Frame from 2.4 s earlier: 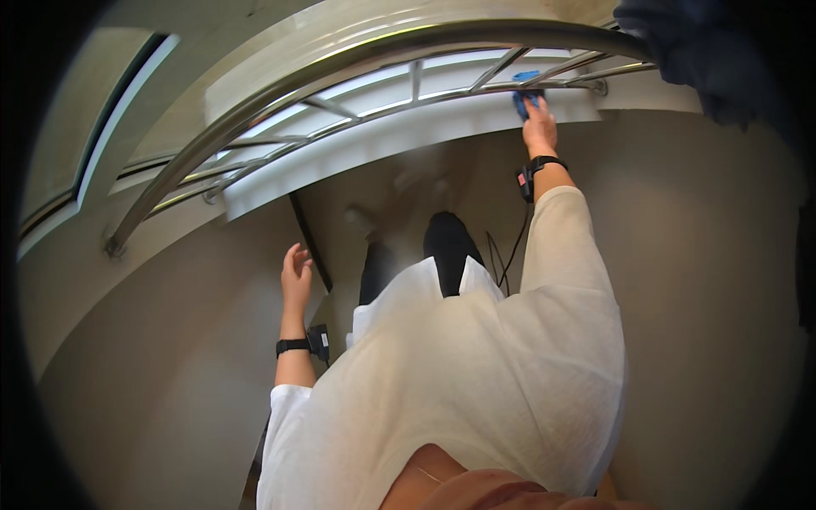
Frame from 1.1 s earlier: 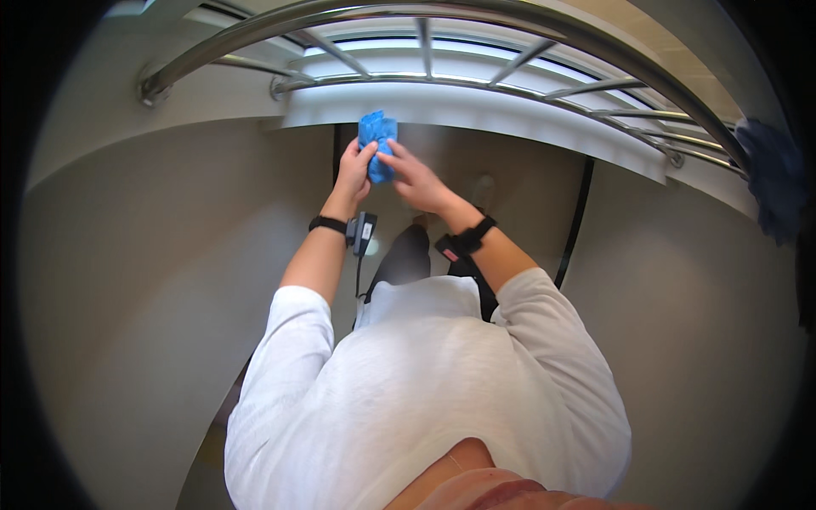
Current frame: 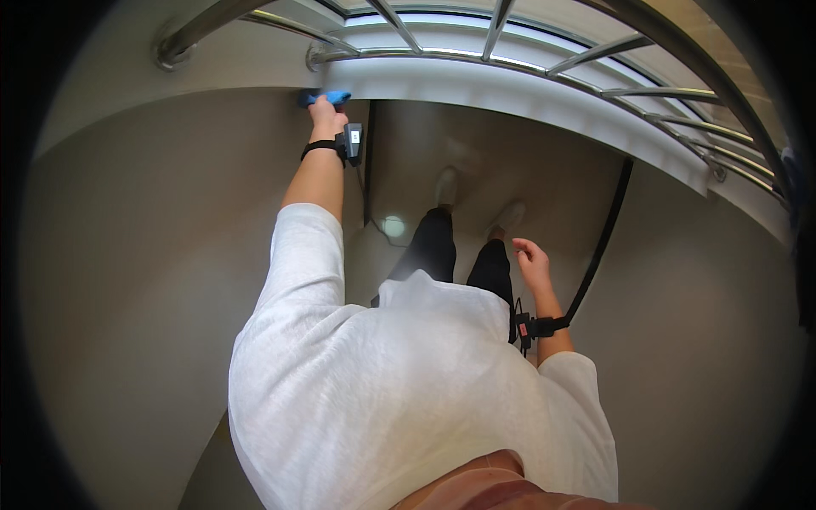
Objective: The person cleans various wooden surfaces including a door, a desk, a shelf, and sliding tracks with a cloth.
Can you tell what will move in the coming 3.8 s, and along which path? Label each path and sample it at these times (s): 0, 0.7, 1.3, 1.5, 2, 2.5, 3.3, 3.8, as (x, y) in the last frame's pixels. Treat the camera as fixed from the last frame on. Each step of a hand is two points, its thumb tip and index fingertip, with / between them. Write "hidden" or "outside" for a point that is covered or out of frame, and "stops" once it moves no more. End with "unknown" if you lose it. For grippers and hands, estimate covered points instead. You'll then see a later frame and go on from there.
blue cleaning cloth: (326, 97) (367, 94) (560, 128) (478, 130) (563, 167) (534, 115) (645, 156) (684, 173)
left hand: (325, 95)/(323, 93) (365, 91)/(367, 90) (550, 128)/(553, 128) (478, 132)/(480, 130) (559, 171)/(563, 158) (461, 156)/(456, 143) (465, 176)/(465, 169) (494, 176)/(492, 168)
right hand: (519, 252)/(512, 240) (503, 240)/(499, 228) (566, 250)/(563, 239) (563, 243)/(561, 231) (575, 175)/(574, 165) (546, 116)/(543, 114) (652, 157)/(650, 153) (686, 176)/(685, 177)

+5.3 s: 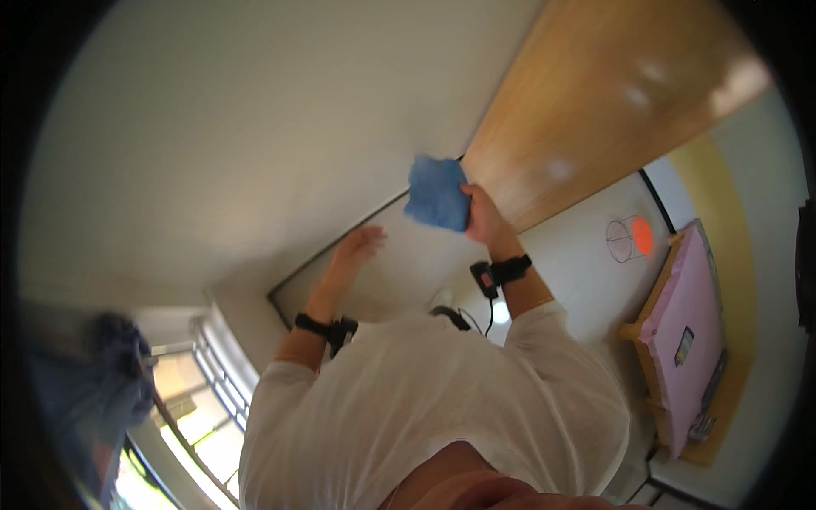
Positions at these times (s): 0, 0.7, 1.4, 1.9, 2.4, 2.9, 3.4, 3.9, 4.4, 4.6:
blue cleaning cloth: (437, 194) (621, 210) (698, 128) (640, 167) (591, 182) (593, 145) (667, 69) (670, 111) (659, 35) (633, 6)
left hand: (371, 249)/(377, 234) (435, 197)/(438, 190) (527, 128)/(530, 128) (574, 148)/(582, 150) (589, 168)/(591, 169) (597, 130)/(591, 127) (667, 84)/(668, 67) (665, 128)/(678, 122) (659, 54)/(664, 32) (641, 23)/outside
right hand: (460, 188)/(440, 189) (629, 212)/(622, 202) (673, 129)/(690, 114) (632, 168)/(636, 160) (611, 183)/(606, 171) (619, 221)/(620, 208) (653, 253)/(652, 250) (652, 246)/(650, 242) (655, 243)/(653, 239) (657, 240)/(656, 234)

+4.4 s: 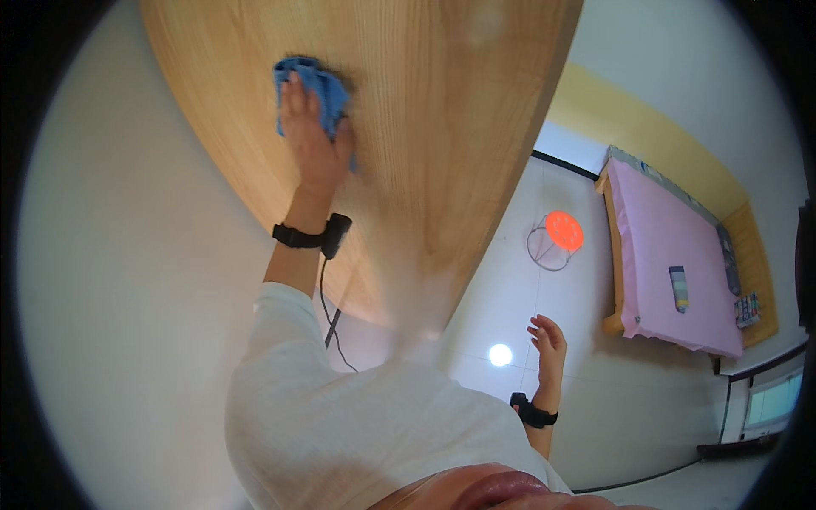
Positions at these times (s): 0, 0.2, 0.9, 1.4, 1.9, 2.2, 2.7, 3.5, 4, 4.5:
blue cleaning cloth: (315, 98) (253, 107) (210, 207) (279, 104) (551, 253) (498, 294) (560, 223) (486, 278) (411, 191) (283, 186)
left hand: (346, 119)/(313, 84) (283, 112)/(240, 92) (224, 202)/(184, 195) (323, 106)/(221, 64) (540, 289)/(583, 268) (497, 316)/(524, 303) (554, 263)/(606, 232) (474, 304)/(508, 287) (434, 241)/(446, 182) (324, 217)/(289, 168)
right hand: (541, 327)/(539, 317) (539, 327)/(537, 314) (582, 314)/(580, 281) (566, 316)/(567, 286) (531, 309)/(526, 281) (514, 302)/(507, 280) (520, 306)/(508, 283) (564, 300)/(557, 283) (590, 309)/(582, 290) (589, 304)/(584, 286)

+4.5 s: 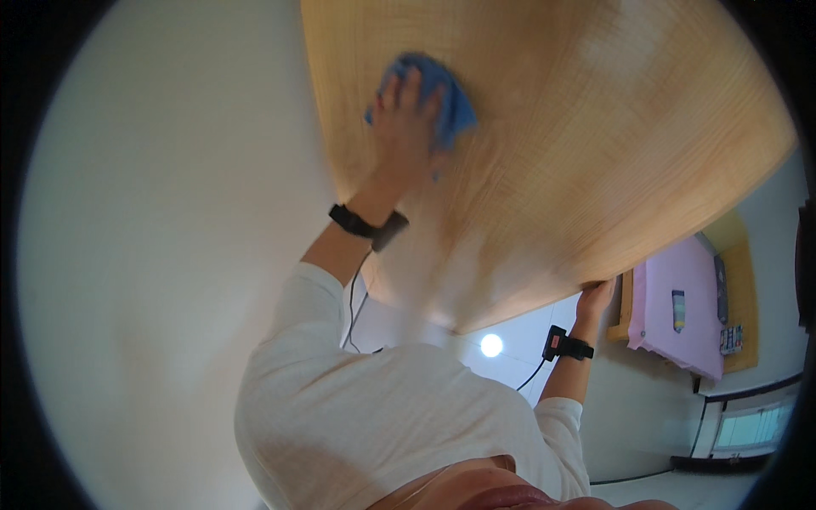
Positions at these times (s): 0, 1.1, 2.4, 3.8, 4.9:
blue cleaning cloth: (423, 105) (363, 152) (525, 253) (328, 159) (412, 267)
left hand: (448, 138)/(435, 92) (392, 153)/(337, 136) (531, 273)/(544, 254) (348, 162)/(321, 156) (397, 252)/(413, 249)
right hand: (613, 270)/(608, 257) (633, 288)/(625, 268) (569, 260)/(558, 242) (598, 270)/(589, 249) (598, 259)/(591, 238)

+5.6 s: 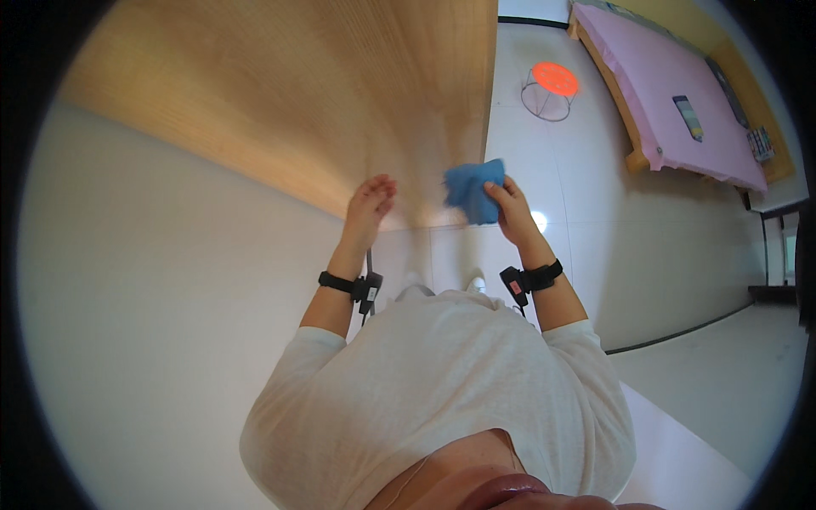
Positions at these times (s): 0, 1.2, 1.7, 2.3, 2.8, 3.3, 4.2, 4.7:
blue cleaning cloth: (474, 190) (530, 171) (523, 199) (528, 178) (539, 168) (508, 186) (512, 202) (442, 182)
left hand: (382, 191)/(385, 177) (275, 205)/(224, 204) unknown
right hand: (489, 183)/(485, 176) (517, 164)/(555, 163) (523, 200)/(536, 200) (519, 172)/(547, 180) (533, 167)/(560, 165) (511, 192)/(515, 182) (505, 198)/(516, 201) (410, 185)/(448, 168)

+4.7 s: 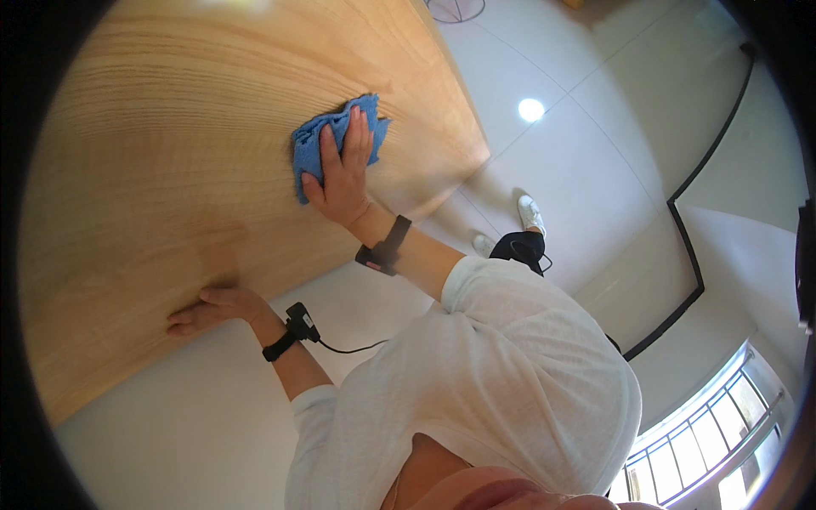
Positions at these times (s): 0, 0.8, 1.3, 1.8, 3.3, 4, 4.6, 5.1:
blue cleaning cloth: (335, 143) (414, 138) (447, 142) (407, 172) (338, 206) (373, 223) (374, 232) (364, 215)
left hand: (201, 291)/(167, 320) (202, 296)/(161, 322) (204, 300)/(170, 327) (200, 298)/(164, 328) (331, 230)/(328, 217) (344, 223)/(353, 220) (347, 218)/(367, 209) (379, 235)/(347, 206)
right hand: (307, 173)/(326, 125) (406, 142)/(431, 129) (442, 137)/(449, 136) (392, 181)/(403, 166) (328, 168)/(317, 200) (367, 199)/(368, 196) (367, 221)/(358, 220) (361, 205)/(357, 193)

